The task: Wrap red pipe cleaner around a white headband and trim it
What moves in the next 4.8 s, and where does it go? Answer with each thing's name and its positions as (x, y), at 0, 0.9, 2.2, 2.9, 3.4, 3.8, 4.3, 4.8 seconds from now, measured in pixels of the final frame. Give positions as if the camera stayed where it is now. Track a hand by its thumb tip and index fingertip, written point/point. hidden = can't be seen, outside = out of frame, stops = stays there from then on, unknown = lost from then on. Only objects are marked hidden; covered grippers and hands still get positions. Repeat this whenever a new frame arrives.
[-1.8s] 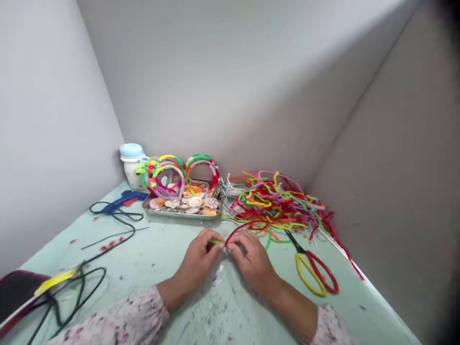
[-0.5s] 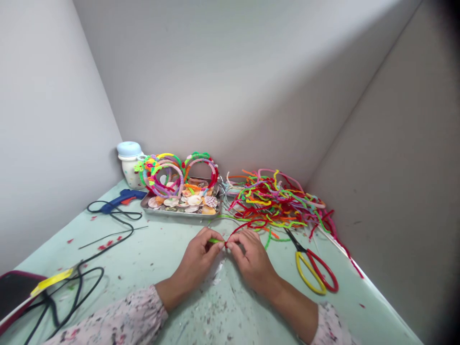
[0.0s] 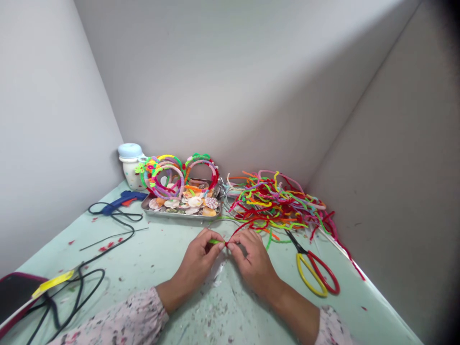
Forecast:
red pipe cleaner: (246, 224) (244, 230) (230, 254) (231, 259) (233, 260) (232, 261) (232, 259) (240, 239)
thin white headband with green wrapping: (218, 242) (219, 243) (221, 245) (220, 243) (220, 246) (219, 245) (220, 245) (230, 229)
left hand: (223, 243)/(224, 245) (223, 245)/(224, 247) (223, 245)/(225, 246) (223, 245)/(224, 246) (225, 247)/(228, 247) (224, 246)/(227, 247) (224, 247)/(228, 246) (232, 232)/(240, 231)
right hand: (232, 244)/(230, 247) (231, 245)/(230, 252) (234, 242)/(234, 256) (233, 242)/(232, 253) (233, 244)/(236, 258) (232, 243)/(232, 255) (233, 242)/(232, 251) (250, 232)/(246, 233)

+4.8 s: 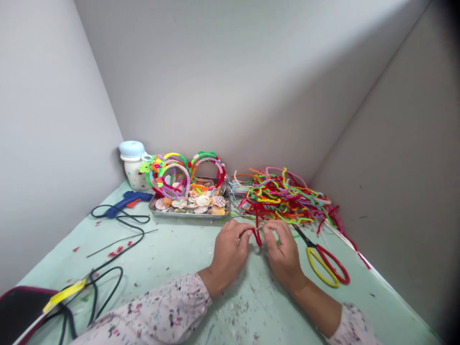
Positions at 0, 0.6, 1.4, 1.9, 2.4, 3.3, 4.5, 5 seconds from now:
red pipe cleaner: (259, 239) (257, 244) (297, 263) (270, 261) (270, 268) (277, 266) (278, 261) (277, 256)
thin white headband with green wrapping: (247, 229) (238, 228) (242, 230) (242, 235) (246, 238) stops
left hand: (250, 231)/(257, 230) (243, 230)/(249, 225) (244, 231)/(250, 230) (245, 235)/(248, 234) (249, 239)/(252, 239) (251, 240)/(255, 243) (249, 241)/(253, 243) (251, 245)/(253, 244)
right hand: (268, 231)/(264, 232) (261, 238)/(255, 250) (303, 249)/(283, 252) (263, 236)/(258, 230) (258, 242)/(257, 240) (257, 243)/(257, 244) stops

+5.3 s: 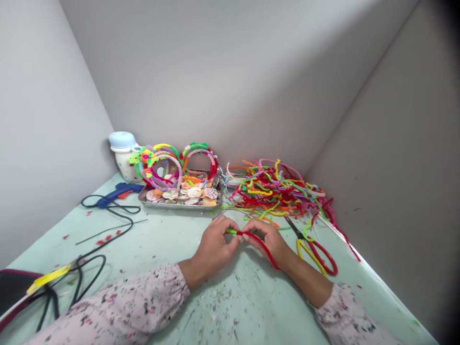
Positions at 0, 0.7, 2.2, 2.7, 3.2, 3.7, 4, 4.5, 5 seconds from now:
red pipe cleaner: (262, 244) (259, 221) (270, 226) (273, 224) (273, 226) (274, 225) (271, 219) (272, 218) (271, 212)
thin white headband with green wrapping: (234, 232) (225, 222) (233, 230) (234, 232) (235, 232) (235, 230) (233, 227) stops
left hand: (238, 236)/(239, 233) (232, 221)/(229, 223) (237, 232)/(239, 232) (240, 235)/(240, 232) (240, 236)/(241, 233) (240, 233)/(240, 233) (237, 227)/(238, 228) stops
right hand: (244, 236)/(243, 236) (232, 296)/(232, 279) (246, 230)/(245, 239) (247, 231)/(246, 241) (247, 229)/(248, 242) (247, 229)/(246, 238) (247, 230)/(248, 226) (246, 231)/(242, 228) (244, 230)/(243, 226)

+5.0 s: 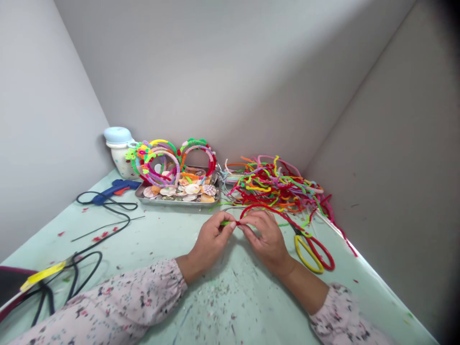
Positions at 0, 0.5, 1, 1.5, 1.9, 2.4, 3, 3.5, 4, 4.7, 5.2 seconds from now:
red pipe cleaner: (269, 208) (267, 206) (267, 206) (262, 213) (244, 222) (243, 224) (241, 229) (242, 231) stops
right hand: (242, 226)/(241, 222) (242, 226)/(241, 223) (242, 226)/(241, 224) (242, 227)/(241, 224) (242, 227)/(241, 226) (243, 227)/(242, 227) (246, 224)/(244, 232) (246, 224)/(245, 235) (245, 224)/(245, 233) stops

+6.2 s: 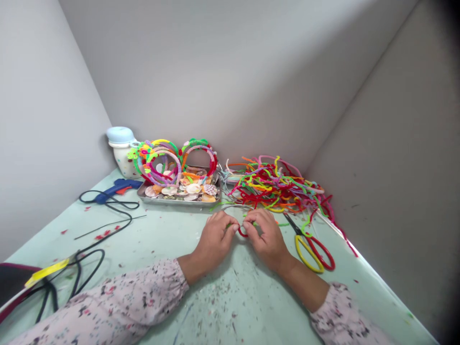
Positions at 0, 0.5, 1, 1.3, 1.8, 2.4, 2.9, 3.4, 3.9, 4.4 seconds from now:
red pipe cleaner: (244, 235) (243, 229) (238, 235) (237, 238) (276, 251) (260, 261) (260, 267) (262, 263) (272, 255) (277, 246)
thin white headband with green wrapping: (233, 223) (227, 218) (225, 217) (224, 216) (226, 221) (233, 226) (234, 229) stops
left hand: (237, 225)/(239, 230) (232, 218)/(234, 224) (229, 215)/(231, 219) (227, 214)/(231, 218) (231, 221)/(235, 221) (236, 228)/(239, 227) (238, 230)/(241, 230) (238, 230)/(242, 231) stops
right hand: (248, 223)/(245, 226) (251, 223)/(247, 221) (245, 241)/(238, 237) (244, 256)/(237, 249) (279, 234)/(259, 234) (254, 232)/(244, 226) (248, 232)/(245, 230) (248, 233)/(246, 231) (244, 237)/(245, 233) (244, 237)/(246, 238)

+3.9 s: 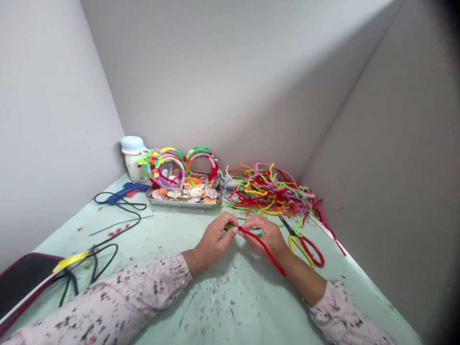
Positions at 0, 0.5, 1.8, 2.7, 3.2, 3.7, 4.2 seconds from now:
red pipe cleaner: (265, 248) (270, 241) (275, 240) (267, 213) (270, 216) (273, 220) (264, 206)
left hand: (237, 227)/(239, 229) (236, 230)/(238, 231) (236, 237)/(240, 229) (238, 236)/(240, 227) (238, 236)/(240, 226) (238, 232)/(240, 221) (236, 227)/(238, 219)
right hand: (242, 233)/(243, 230) (241, 234)/(243, 235) (243, 232)/(243, 237) (242, 229)/(246, 242) (243, 229)/(246, 241) (245, 228)/(244, 232) (245, 229)/(242, 227)

